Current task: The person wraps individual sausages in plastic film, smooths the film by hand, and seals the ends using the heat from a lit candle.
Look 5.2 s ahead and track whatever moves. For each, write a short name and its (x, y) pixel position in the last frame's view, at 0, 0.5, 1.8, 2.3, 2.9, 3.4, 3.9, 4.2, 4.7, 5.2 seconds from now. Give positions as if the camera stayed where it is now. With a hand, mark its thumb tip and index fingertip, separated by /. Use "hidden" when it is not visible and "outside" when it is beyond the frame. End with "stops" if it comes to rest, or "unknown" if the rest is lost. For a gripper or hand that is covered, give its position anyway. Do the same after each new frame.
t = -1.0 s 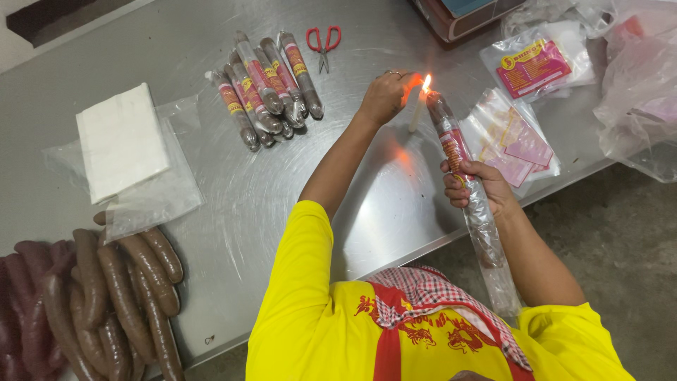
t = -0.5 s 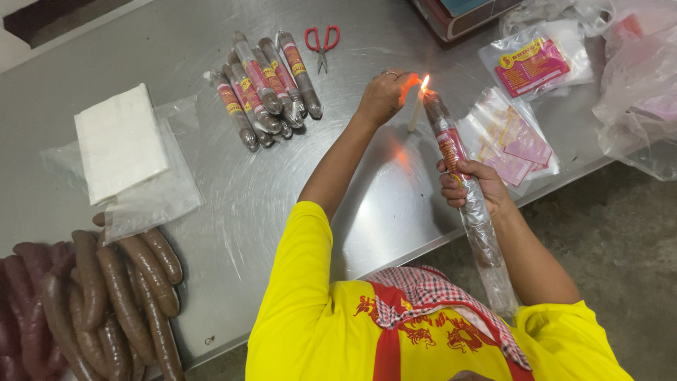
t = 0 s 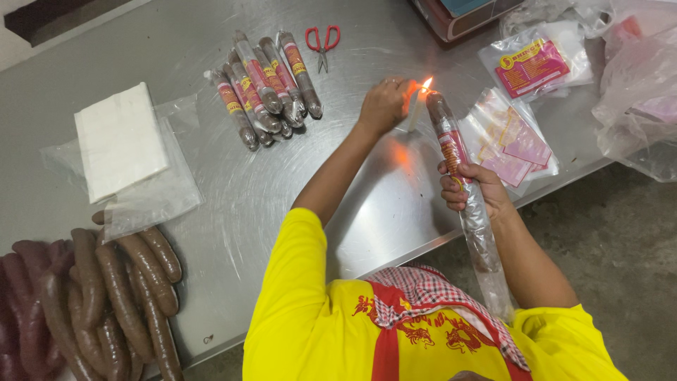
plastic-wrapped sausage with red label: (461, 180) (469, 174) (455, 253) (448, 221) (454, 227) (468, 182) (478, 156) (483, 150) stops
left hand: (408, 96)/(410, 92) (438, 202)/(436, 204) (420, 219)/(425, 245) (415, 180)/(417, 198) (400, 148)/(405, 168) (414, 126)/(412, 126) (415, 88)/(412, 91) (415, 85)/(413, 90) stops
right hand: (465, 166)/(445, 170) (464, 163)/(458, 170) (450, 279)/(425, 251) (434, 248)/(424, 211) (440, 245)/(427, 220) (459, 199)/(468, 173) (468, 177)/(484, 152) (477, 171)/(490, 149) (481, 173)/(497, 148) (484, 176)/(501, 152)

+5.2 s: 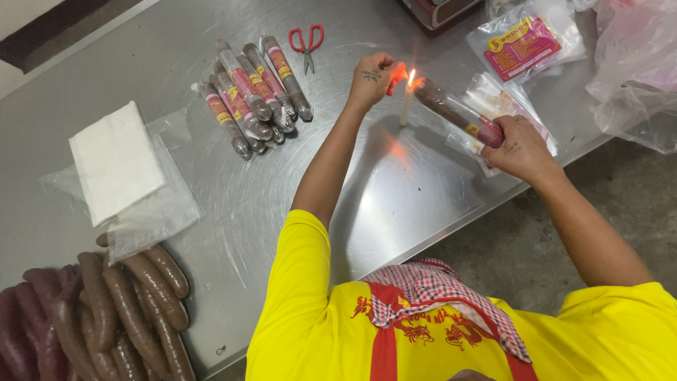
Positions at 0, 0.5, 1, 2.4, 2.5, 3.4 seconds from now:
plastic-wrapped sausage with red label: (479, 128) (480, 125) (479, 127) (341, 175) (339, 187) (351, 174)
left hand: (403, 63)/(401, 68) (404, 64)/(402, 69) (403, 62)/(402, 67) (323, 210)/(324, 204) (319, 192)/(322, 182) (352, 182)/(323, 148)
right hand: (481, 154)/(497, 128) (489, 152)/(508, 124) (489, 156)/(508, 131) (357, 191)/(340, 186) (352, 197)/(335, 196) (378, 193)/(366, 202)

